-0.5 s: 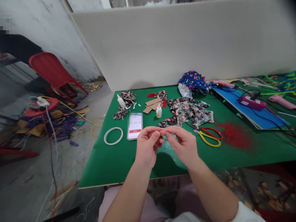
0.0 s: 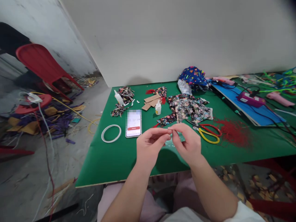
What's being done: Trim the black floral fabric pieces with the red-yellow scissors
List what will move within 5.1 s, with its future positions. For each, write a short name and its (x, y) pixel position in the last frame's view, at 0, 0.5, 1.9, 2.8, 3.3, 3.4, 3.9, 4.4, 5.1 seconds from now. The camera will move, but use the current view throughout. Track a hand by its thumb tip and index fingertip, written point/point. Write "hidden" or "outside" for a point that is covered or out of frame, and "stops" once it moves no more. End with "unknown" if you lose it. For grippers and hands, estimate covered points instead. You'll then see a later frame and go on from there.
black floral fabric strip with red tassel: (166, 120) (166, 120) (166, 120) (166, 120) (165, 121) (165, 122) (168, 124) (161, 128) (164, 128)
left hand: (171, 136)/(168, 134) (176, 154)/(163, 150) (168, 131)/(160, 130) (175, 140)/(179, 136) (149, 128)/(151, 125) (151, 129)/(153, 126) (157, 131)/(158, 128) (158, 130)/(159, 126) (164, 132)/(165, 135)
right hand: (173, 133)/(168, 132) (189, 141)/(192, 135) (178, 129)/(183, 129) (171, 124)/(161, 130) (168, 124)/(164, 119) (168, 125)/(164, 119) (170, 129)/(164, 119) (165, 130)/(165, 128) (163, 122)/(165, 123)

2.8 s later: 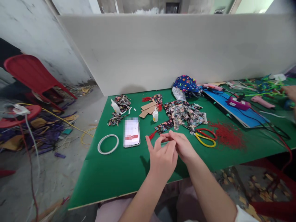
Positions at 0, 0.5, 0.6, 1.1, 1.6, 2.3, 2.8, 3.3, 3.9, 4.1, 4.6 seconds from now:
black floral fabric strip with red tassel: (164, 126) (163, 128) (163, 128) (165, 130) (159, 135) (161, 135) (157, 138) (153, 139) (152, 141) stops
left hand: (174, 147)/(178, 142) (147, 136)/(149, 133) (150, 136)/(152, 134) (155, 139)/(156, 135) (157, 138)/(158, 133) (163, 139)/(164, 142) (157, 135)/(160, 136) (153, 134)/(155, 128) (143, 131)/(142, 126) (148, 132)/(147, 128) (147, 132)/(146, 130)
right hand: (169, 131)/(160, 137) (166, 130)/(162, 125) (166, 131)/(162, 125) (169, 136)/(162, 126) (163, 137)/(163, 135) (161, 129)/(164, 130) (155, 129)/(160, 131) (153, 132)/(158, 133) (154, 143)/(164, 146) (154, 145)/(162, 147) (157, 139)/(156, 133)

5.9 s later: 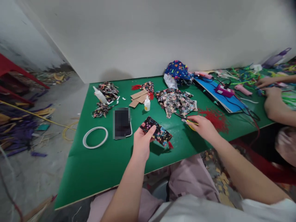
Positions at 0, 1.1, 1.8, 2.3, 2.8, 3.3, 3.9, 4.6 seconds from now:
black floral fabric strip with red tassel: (156, 132) (151, 134) (158, 138) (158, 138) (156, 138) (151, 152) (152, 152) (150, 149)
red-yellow scissors: (189, 121) (190, 131) (184, 134) (182, 132) (198, 125) (188, 137) (185, 138) (186, 139)
left hand: (157, 126)/(153, 125) (148, 129)/(143, 126) (155, 136)/(151, 135) (155, 136)/(151, 134) (152, 132)/(144, 126) (158, 134)/(159, 126) (159, 135)/(160, 128) (156, 132)/(157, 125)
right hand: (186, 124)/(185, 121) (189, 142)/(187, 123) (188, 143)/(183, 128) (187, 140)/(186, 127) (191, 136)/(195, 122) (192, 142)/(186, 129) (191, 139)/(186, 131) (186, 151)/(183, 132)

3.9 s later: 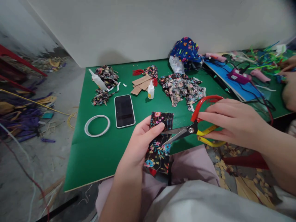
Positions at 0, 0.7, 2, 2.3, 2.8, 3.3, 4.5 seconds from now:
black floral fabric strip with red tassel: (160, 142) (157, 139) (160, 144) (154, 126) (139, 129) (137, 129) (142, 134)
red-yellow scissors: (196, 128) (196, 129) (190, 137) (186, 136) (179, 133) stops
left hand: (167, 123)/(169, 115) (164, 120)/(164, 112) (171, 125)/(177, 123) (150, 112)/(148, 107) (129, 124)/(121, 116) (128, 123)/(117, 114) (130, 128)/(122, 117)
right hand: (203, 129)/(198, 120) (196, 142)/(194, 120) (199, 137)/(192, 130) unknown

